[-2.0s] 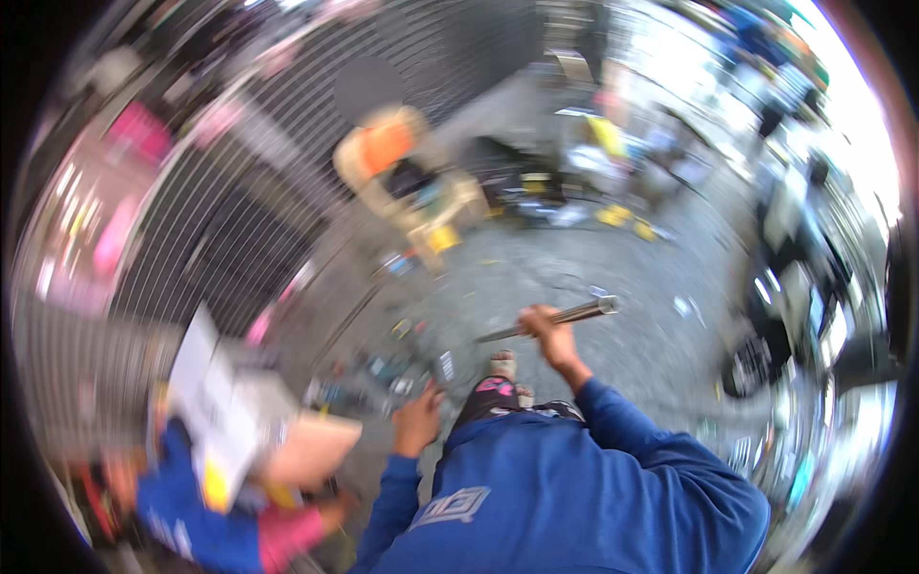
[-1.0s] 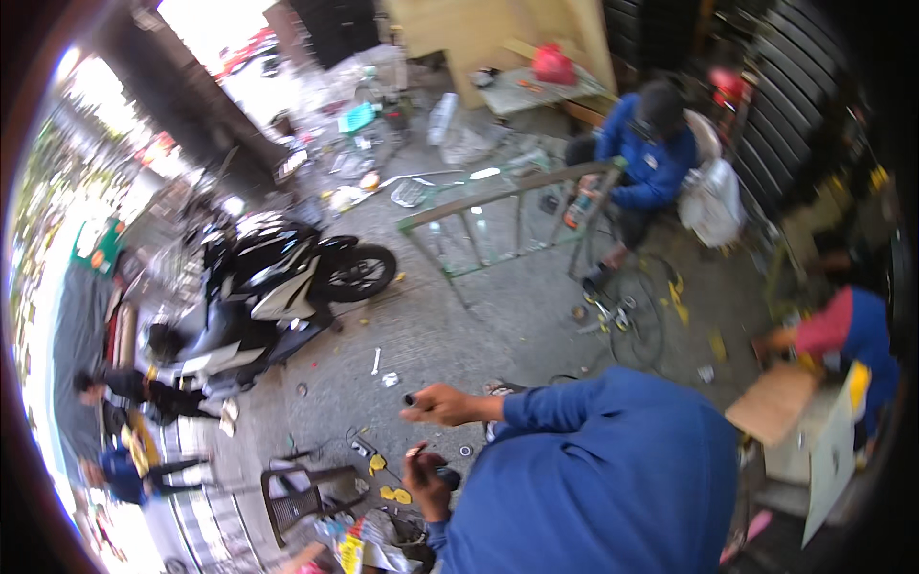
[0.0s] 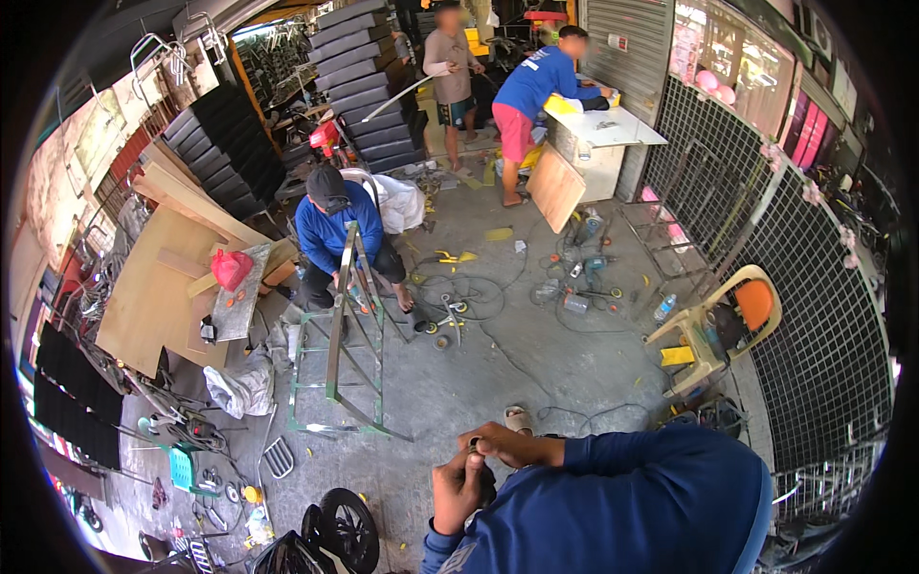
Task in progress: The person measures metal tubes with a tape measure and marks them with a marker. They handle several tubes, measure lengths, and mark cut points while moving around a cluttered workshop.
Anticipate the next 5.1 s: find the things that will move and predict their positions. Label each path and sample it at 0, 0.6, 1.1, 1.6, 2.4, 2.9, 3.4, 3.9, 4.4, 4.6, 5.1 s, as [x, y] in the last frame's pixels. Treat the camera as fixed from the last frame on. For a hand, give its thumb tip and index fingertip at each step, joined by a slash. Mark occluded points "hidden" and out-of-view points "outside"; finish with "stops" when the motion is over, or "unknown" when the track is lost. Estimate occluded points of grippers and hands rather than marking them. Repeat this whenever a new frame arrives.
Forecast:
shiny steel tube: [475, 445] [518, 473] [576, 450] [626, 406] [683, 436] [687, 385] [719, 367] [659, 399] [523, 407] [536, 393] [633, 388]
tape measure with yellow blade: [482, 485] [522, 512] [574, 491] [588, 480] [581, 508] [585, 487] [537, 495] [494, 509] [497, 527] [506, 525] [479, 535]
left hand: [475, 453]/[485, 469] [519, 478]/[523, 492] [573, 453]/[573, 472] [599, 450]/[591, 471] [596, 485]/[588, 502] [594, 467]/[589, 479] [553, 477]/[546, 488] [507, 495]/[503, 500] [503, 510]/[499, 514] [507, 508]/[508, 514] [467, 519]/[478, 520]
right hand: [476, 445]/[477, 458] [527, 473]/[521, 478] [579, 448]/[568, 462] [640, 392]/[604, 426] [745, 374]/[709, 411] [719, 337]/[694, 374] [787, 291]/[760, 331] [752, 304]/[714, 358] [564, 315]/[545, 357] [558, 313]/[544, 356] [667, 303]/[647, 332]

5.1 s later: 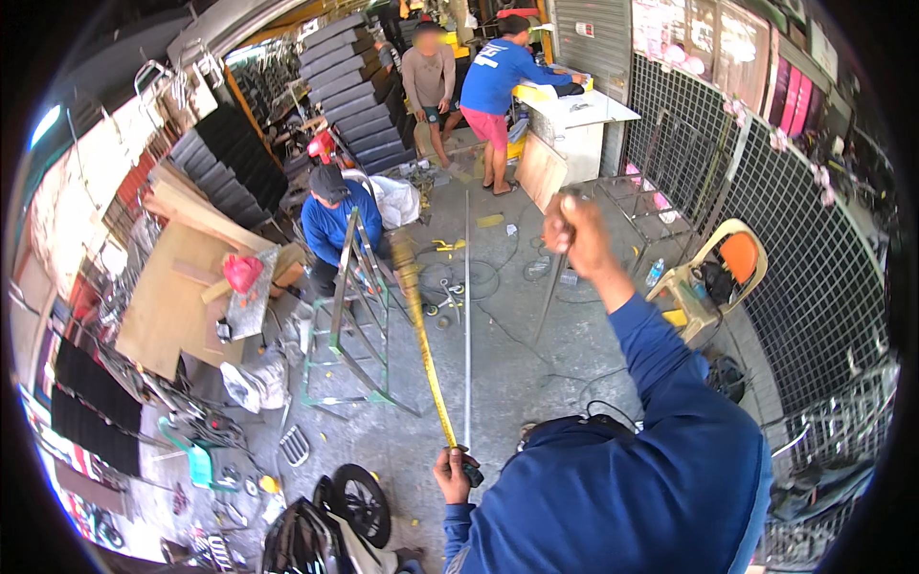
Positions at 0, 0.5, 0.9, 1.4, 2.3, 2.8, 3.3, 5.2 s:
shiny steel tube: [556, 270] [590, 305] [547, 273] [569, 269] [490, 339] [361, 426] [308, 415] [191, 354]
tape measure with yellow blade: [467, 468] [485, 475] [478, 450] [497, 408] [490, 525] [423, 520] [333, 480] [260, 481]
left hand: [454, 450]/[466, 453] [476, 462]/[487, 469] [463, 433]/[474, 436] [489, 391]/[497, 397] [475, 515]/[479, 518] [402, 513]/[416, 510] [331, 468]/[338, 476] [255, 473]/[263, 478]
right hand: [562, 192]/[559, 224] [570, 297]/[569, 309] [534, 273]/[538, 288] [560, 289]/[567, 304] [499, 364]/[514, 361] [403, 412]/[415, 402] [340, 420]/[349, 416] [180, 334]/[187, 339]

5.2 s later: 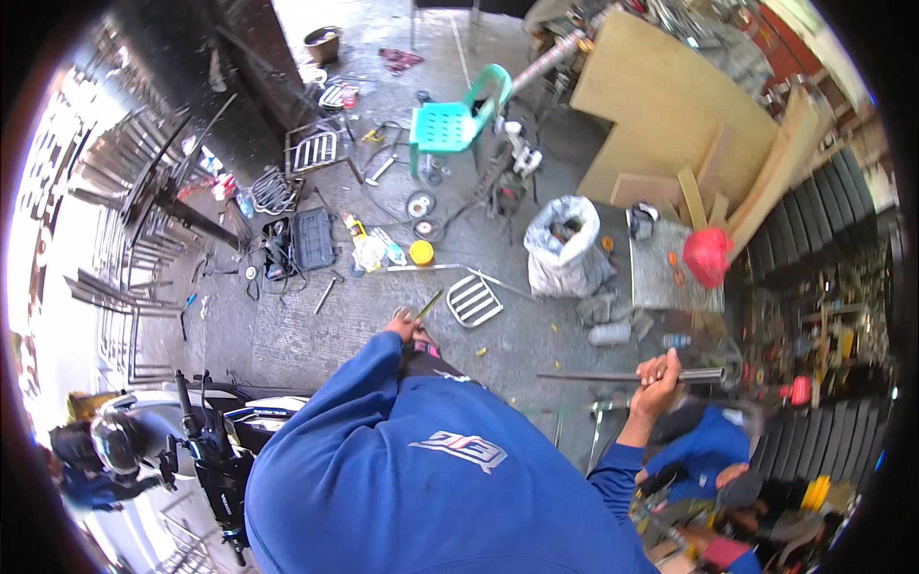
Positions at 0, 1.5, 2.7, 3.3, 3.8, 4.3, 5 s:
shiny steel tube: [629, 377] [229, 197] [120, 354] [124, 363] [197, 406] [360, 467] outside
tape measure with yellow blade: [412, 329] [254, 276] [147, 365] [149, 362] [216, 345] [356, 398] [499, 507]
left hand: [423, 325]/[418, 329] [240, 266]/[254, 265] [133, 369]/[141, 368] [138, 377]/[143, 374] [199, 375]/[204, 366] [359, 432]/[353, 424] [494, 542]/[485, 527]
right hand: [674, 355]/[658, 379] [224, 204]/[237, 204] [117, 375]/[127, 376] [110, 366]/[134, 359] [183, 397]/[225, 412] [339, 471]/[382, 452] outside

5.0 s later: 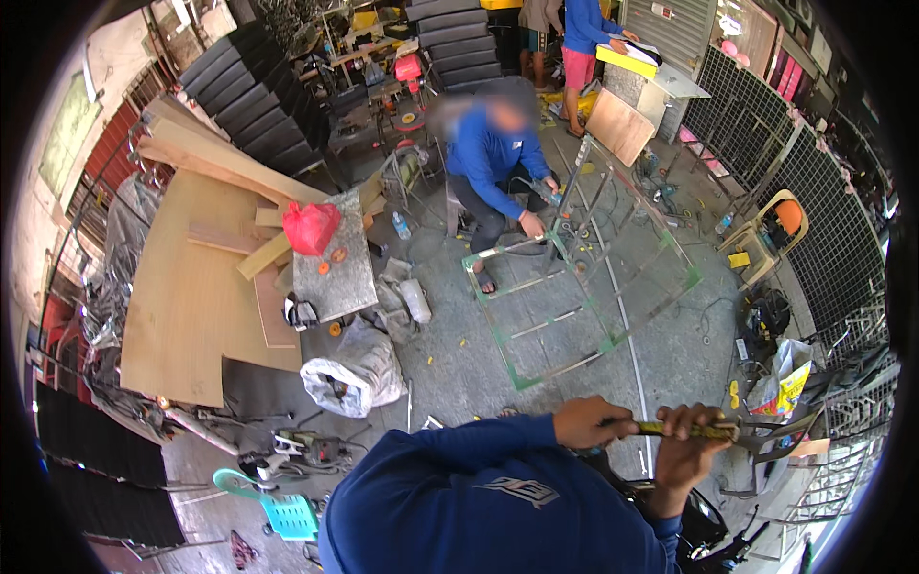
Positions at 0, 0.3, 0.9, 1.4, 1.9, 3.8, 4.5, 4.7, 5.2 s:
shiny steel tube: [681, 430] [704, 393] [798, 317] [819, 295] [794, 223] [765, 305] [786, 294] [798, 273] [770, 276]
tape measure with yellow blade: [595, 438] [634, 406] [762, 335] [783, 307] [651, 181] [738, 224] [748, 205] [778, 229] [762, 246]
left hand: [632, 428]/[620, 436] [665, 403]/[644, 416] [784, 335]/[773, 345] [796, 310]/[790, 315] [655, 170]/[645, 167] [743, 225]/[738, 228] [756, 211]/[750, 216] [784, 236]/[781, 241] [768, 259]/[761, 260]
right hand: [727, 441]/[704, 420] [747, 403]/[722, 393] [832, 341]/[822, 325] [836, 301]/[826, 296] [808, 221]/[804, 222] [752, 291]/[750, 302] [790, 288]/[780, 293] [803, 273]/[794, 273] [782, 285]/[773, 289]

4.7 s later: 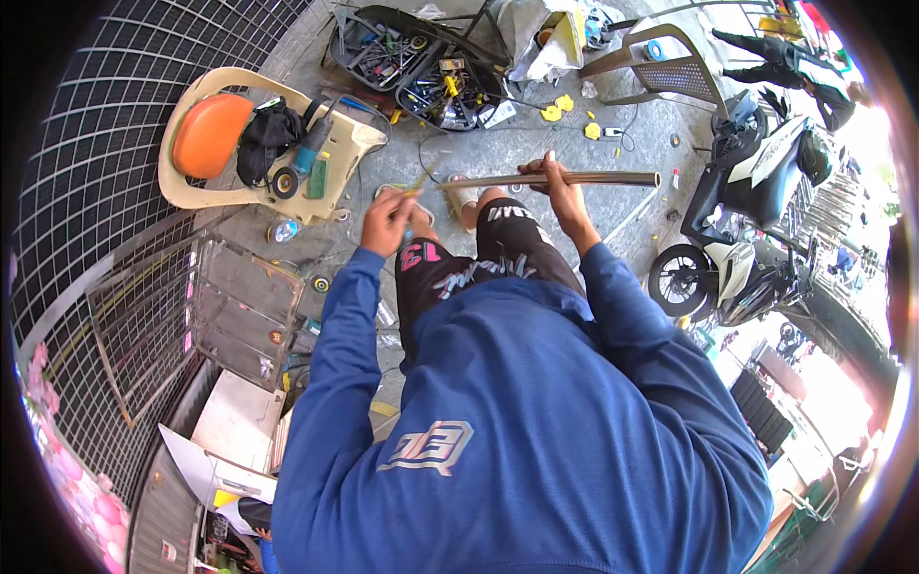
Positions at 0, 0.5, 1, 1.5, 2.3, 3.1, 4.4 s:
shiny steel tube: [557, 179] [438, 150] [380, 144] [391, 168] [535, 231] [670, 360] [750, 416]
tape measure with yellow blade: [398, 227] [411, 214] [379, 204] [364, 232] [428, 210] [616, 343] [732, 348]
left hand: [408, 202]/[412, 196] [419, 180]/[423, 189] [379, 179]/[386, 192] [368, 206]/[372, 220] [448, 208]/[440, 205] [642, 340]/[621, 336] [730, 362]/[730, 359]
right hand: [549, 157]/[528, 168] [473, 129]/[463, 135] [441, 121]/[477, 114] [467, 102]/[485, 99] [609, 223]/[585, 237] [680, 373]/[665, 342] [747, 425]/[748, 411]

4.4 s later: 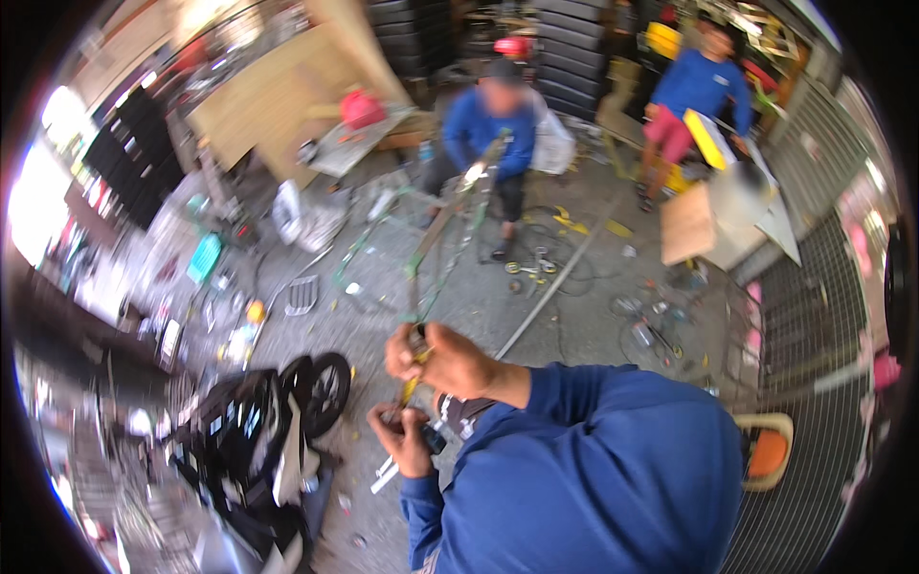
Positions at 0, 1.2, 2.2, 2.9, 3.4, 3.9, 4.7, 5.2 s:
shiny steel tube: [416, 344] [203, 201] [129, 218] [129, 218] [100, 215] [88, 214] [95, 209] [108, 184]
tape measure with yellow blade: [428, 438] [215, 225] [132, 254] [131, 222] [107, 227] [92, 230] [93, 213] [106, 185]
left hand: [408, 407]/[398, 406] [221, 211]/[225, 201] [135, 243]/[138, 245] [132, 212]/[137, 215] [108, 218]/[110, 220] [94, 228]/[93, 226] [92, 211]/[94, 211] [106, 181]/[108, 181]
right hand: [444, 327]/[422, 356] [211, 166]/[217, 177] [131, 211]/[132, 219] [137, 187]/[134, 194] [102, 199]/[104, 204] [89, 211]/[91, 214] [92, 211]/[95, 209] [107, 184]/[108, 183]

